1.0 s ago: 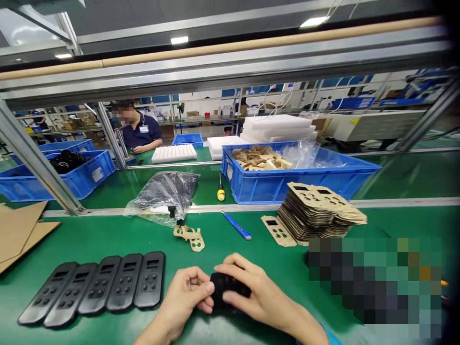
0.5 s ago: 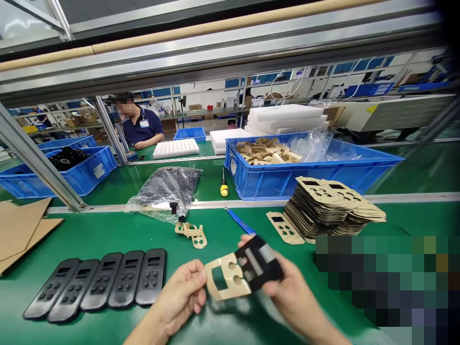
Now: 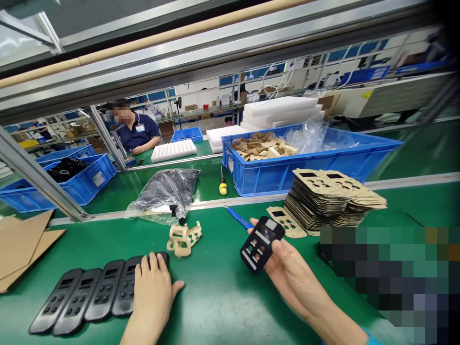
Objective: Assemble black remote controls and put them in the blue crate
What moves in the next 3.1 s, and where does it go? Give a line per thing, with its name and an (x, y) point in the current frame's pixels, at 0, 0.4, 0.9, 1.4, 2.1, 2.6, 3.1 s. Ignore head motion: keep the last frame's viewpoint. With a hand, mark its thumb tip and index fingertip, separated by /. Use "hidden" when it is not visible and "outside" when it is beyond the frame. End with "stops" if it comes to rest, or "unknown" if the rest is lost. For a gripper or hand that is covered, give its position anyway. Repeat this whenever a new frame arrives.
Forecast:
black remote faceplate: (261, 243) (254, 262) (251, 277) (238, 267) (222, 283) (224, 284) (227, 288)
black remote housing: (157, 273) (205, 269) (207, 272) (212, 275) (217, 280) (218, 279) (221, 282)
left hand: (175, 274)/(164, 252) (202, 290)/(197, 245) (208, 267)/(207, 253) (208, 268)/(212, 260) (209, 267)/(214, 254) (214, 270)/(218, 256) (225, 285)/(220, 255)
right hand: (270, 237)/(257, 222) (267, 243)/(245, 230) (261, 248)/(234, 238) (237, 251)/(234, 234) (227, 268)/(222, 250) stops

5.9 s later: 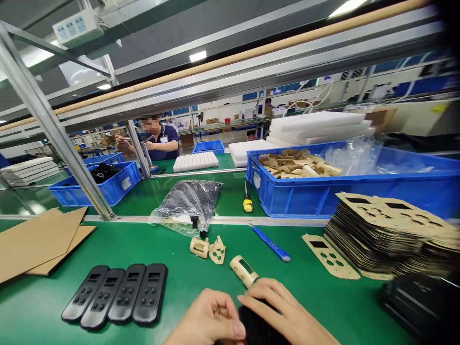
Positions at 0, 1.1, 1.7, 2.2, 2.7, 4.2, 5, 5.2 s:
black remote faceplate: (257, 324) (286, 309) (237, 246) (296, 283) (279, 285) (249, 303) (248, 296) (248, 293)
black remote housing: (150, 293) (154, 281) (170, 298) (237, 274) (245, 295) (248, 303) (249, 298) (248, 296)
left hand: (247, 330)/(236, 325) (163, 294)/(153, 270) (167, 309)/(161, 273) (236, 271)/(233, 257) (235, 279)/(240, 274) (258, 312)/(244, 271) (270, 330)/(245, 275) (269, 342)/(232, 268)
right hand: outside/(235, 312) (283, 272)/(257, 278) (236, 228)/(226, 231) (303, 255)/(267, 254) (272, 265)/(262, 250) (254, 288)/(249, 271) (254, 282)/(257, 262) (242, 297)/(250, 258)

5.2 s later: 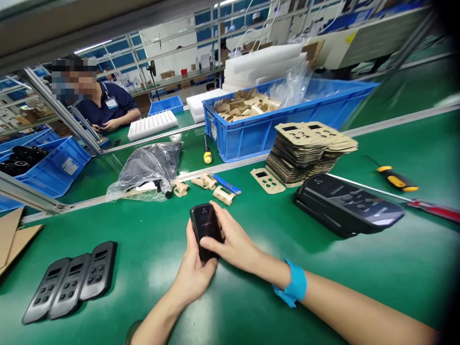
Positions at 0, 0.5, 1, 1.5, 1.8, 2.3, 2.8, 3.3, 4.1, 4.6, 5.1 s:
black remote faceplate: (206, 230) (341, 183) hidden hidden hidden hidden hidden hidden hidden hidden hidden
black remote housing: (206, 232) (339, 185) hidden hidden hidden hidden hidden hidden hidden hidden hidden
black remote faceplate: (267, 180) (267, 180) (261, 172) (219, 211) (218, 249) (214, 238) (255, 185) (232, 206) (250, 202) (238, 218) (220, 227)
black remote housing: (98, 270) (98, 270) (98, 270) (98, 270) (98, 270) (98, 270) (98, 270) (102, 260) (203, 232) (207, 236) (208, 236)
tan backing paper: hidden hidden hidden hidden hidden (205, 241) (195, 197) stops
left hand: (223, 257)/(193, 216) (217, 254)/(210, 227) (219, 255)/(215, 231) (202, 233)/(202, 222) (207, 243)/(203, 248) (200, 233)/(207, 239) (196, 220)/(192, 205) (115, 263)/(100, 253) (200, 222)/(199, 211) (198, 226)/(202, 221) (215, 246)/(209, 222)
right hand: (201, 235)/(207, 202) (343, 196)/(329, 162) (247, 179)/(249, 171) (226, 206)/(214, 198) (213, 263)/(204, 237) (212, 265)/(200, 218) (274, 174)/(249, 166) (227, 190)/(218, 194) (259, 185)/(233, 184) (242, 192)/(219, 207) (221, 213)/(217, 200)

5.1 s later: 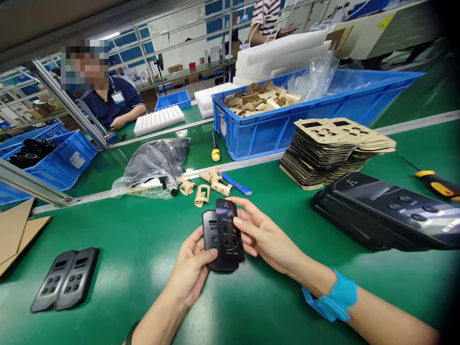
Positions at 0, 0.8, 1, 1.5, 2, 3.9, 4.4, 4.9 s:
black remote faceplate: (229, 231) (221, 239) (220, 240) (218, 243) (217, 241) hidden hidden hidden
stack of black remote controls: (385, 213) (385, 213) (385, 213) (385, 213) (385, 213) (336, 200) outside hidden
glossy black remote control: hidden hidden hidden hidden hidden (321, 189) outside hidden
left hand: (223, 251)/(217, 224) (214, 234)/(215, 221) (218, 236)/(216, 218) (219, 239)/(216, 225) (222, 244)/(210, 219) (385, 191)/(380, 196) outside/(459, 307) unknown
right hand: (232, 216)/(227, 201) (224, 229)/(218, 210) (224, 229)/(219, 208) (221, 233)/(217, 217) (221, 230)/(218, 215) (380, 201)/(364, 191) unknown

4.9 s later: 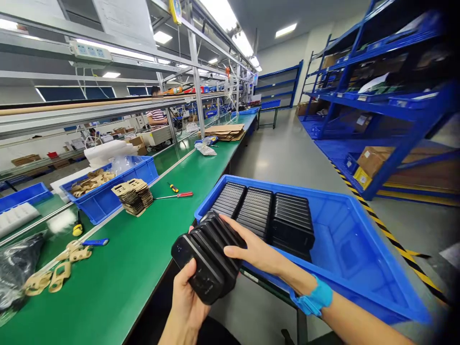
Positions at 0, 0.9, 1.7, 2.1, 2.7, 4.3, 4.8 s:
stack of black remote controls: (208, 257) (204, 253) (200, 280) (228, 278) (290, 246) hidden hidden
glossy black remote control: (197, 269) (193, 265) (201, 286) (219, 296) (209, 291) (142, 226) (142, 226)
left hand: (196, 259)/(200, 236) (196, 246)/(200, 230) (199, 272)/(201, 251) (216, 278)/(219, 255) (207, 272)/(199, 255) outside (37, 338)/(9, 330)
right hand: (224, 251)/(216, 216) (301, 259)/(285, 222) (280, 246)/(276, 223) unknown

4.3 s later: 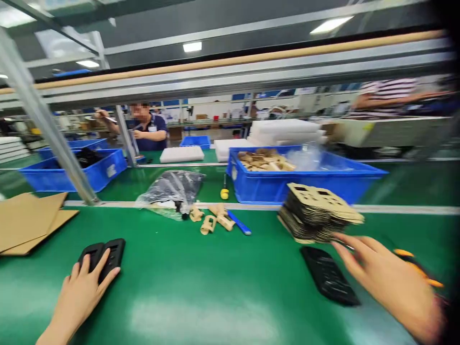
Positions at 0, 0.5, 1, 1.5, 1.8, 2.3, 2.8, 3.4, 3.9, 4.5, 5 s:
black remote housing: (112, 257) (173, 246) (178, 238) (178, 238) (178, 238) (181, 241) (208, 246) (216, 254) (204, 250) stops
black remote housing: (90, 258) (151, 249) stops
black remote faceplate: hidden (314, 195) (229, 251) (225, 269) (290, 229) (253, 241) (243, 260) (241, 260) (247, 254) stops
tan backing paper: hidden hidden hidden hidden (207, 252) (209, 228) stops
left hand: (116, 271)/(114, 253) (189, 253)/(182, 228) (214, 247)/(208, 252) (220, 256)/(216, 268) (203, 239)/(199, 250) (195, 255)/(185, 234) (209, 264)/(203, 229) (215, 252)/(213, 240) (203, 257)/(201, 238) (197, 259)/(199, 237) (197, 259)/(201, 236)
right hand: (330, 241)/(322, 235) (310, 203)/(303, 202) (240, 238)/(232, 236) (218, 289)/(212, 252) (308, 230)/(283, 215) (261, 232)/(247, 226) (253, 245)/(230, 240) (247, 245)/(229, 238) (254, 236)/(235, 234) stops

